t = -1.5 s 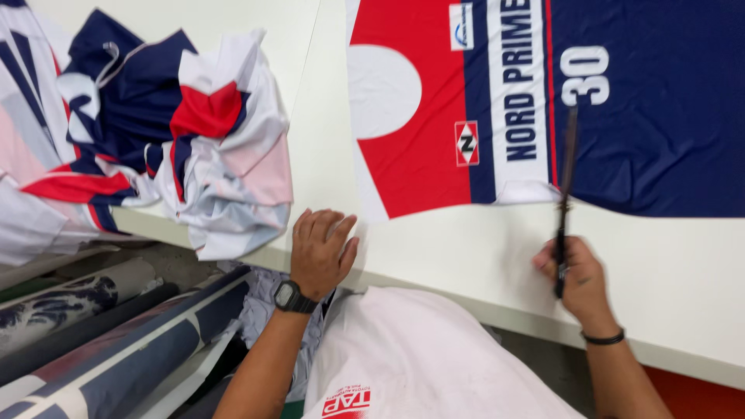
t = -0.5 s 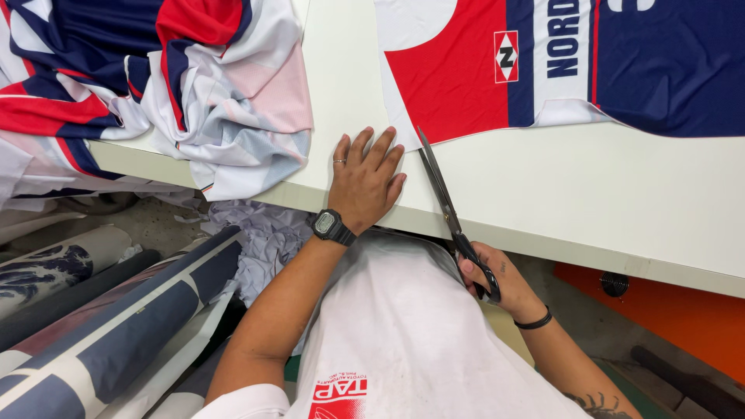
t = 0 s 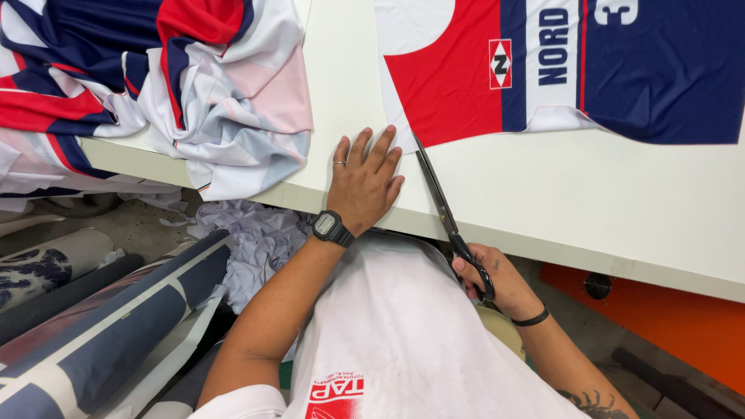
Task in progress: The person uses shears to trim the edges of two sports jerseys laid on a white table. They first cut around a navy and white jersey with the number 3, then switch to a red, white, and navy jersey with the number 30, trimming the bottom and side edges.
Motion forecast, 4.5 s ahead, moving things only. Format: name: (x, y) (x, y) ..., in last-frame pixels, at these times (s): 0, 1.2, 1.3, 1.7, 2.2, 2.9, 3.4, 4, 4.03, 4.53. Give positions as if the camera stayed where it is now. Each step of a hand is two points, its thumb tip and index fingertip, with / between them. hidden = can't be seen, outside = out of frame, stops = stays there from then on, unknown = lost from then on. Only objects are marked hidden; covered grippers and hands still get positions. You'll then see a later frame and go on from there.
black-handled shears: (448, 221) (436, 188) (436, 187) (431, 184) (429, 176) (424, 164) (419, 150) (420, 146) (420, 146) (420, 133)
right hand: (450, 259)/(460, 270) (442, 217)/(454, 238) (440, 216)/(452, 238) (433, 215)/(449, 237) (437, 205)/(442, 230) (429, 192)/(439, 218) (429, 175)/(433, 201) (425, 173)/(439, 199) (425, 172)/(439, 198) (433, 155)/(438, 181)

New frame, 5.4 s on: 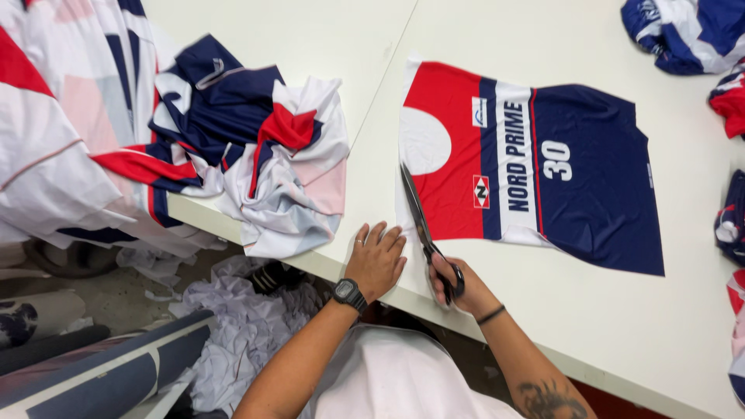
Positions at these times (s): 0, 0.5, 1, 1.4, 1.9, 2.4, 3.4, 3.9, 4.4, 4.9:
black-handled shears: (425, 236) (503, 194) (557, 206) (598, 215) (593, 160) (458, 305) (453, 267) (454, 269) (454, 265) (452, 258)
red, white and navy number 30 jersey: (527, 163) (527, 163) (534, 198) (540, 224) (553, 196) (542, 152) stops
white fabric edge strip: (403, 207) (309, 292) hidden hidden hidden hidden hidden hidden hidden hidden
left hand: (404, 260)/(403, 240) (303, 309)/(301, 302) (385, 253)/(379, 241) (404, 156)/(408, 147) (410, 186)/(412, 162) (407, 191)/(411, 167) (409, 198)/(411, 173) (408, 200)/(412, 174) (413, 201)/(418, 175) (413, 213)/(419, 187)
right hand: (436, 259)/(437, 280) (495, 228)/(514, 217) unknown

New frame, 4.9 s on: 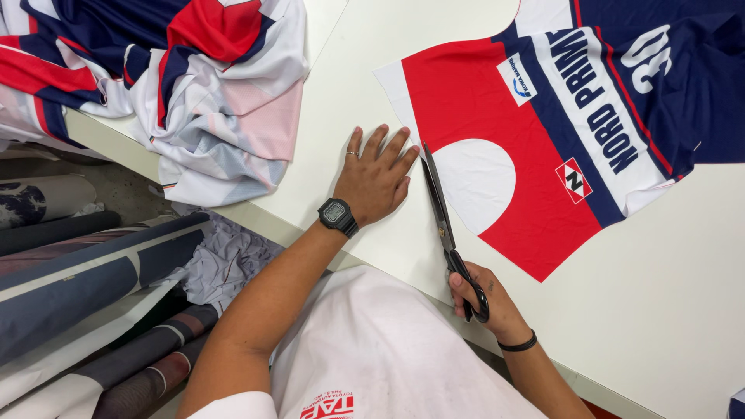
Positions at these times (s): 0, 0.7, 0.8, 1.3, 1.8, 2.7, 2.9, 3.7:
black-handled shears: (446, 235) (446, 232) (445, 231) (441, 224) (438, 224) (436, 209) (437, 208) (434, 196)
left hand: (404, 178)/(415, 147) (403, 177)/(414, 145) (403, 176)/(414, 145) (403, 176)/(412, 144) (403, 175)/(412, 144) (404, 173)/(412, 144) (404, 173)/(413, 145) (402, 169)/(404, 130)
right hand: (451, 271)/(454, 291) (444, 269)/(453, 287) (443, 269)/(452, 287) (436, 259)/(446, 279) (431, 258)/(442, 278) (435, 242)/(441, 265) (434, 243)/(444, 266) (432, 229)/(443, 252)

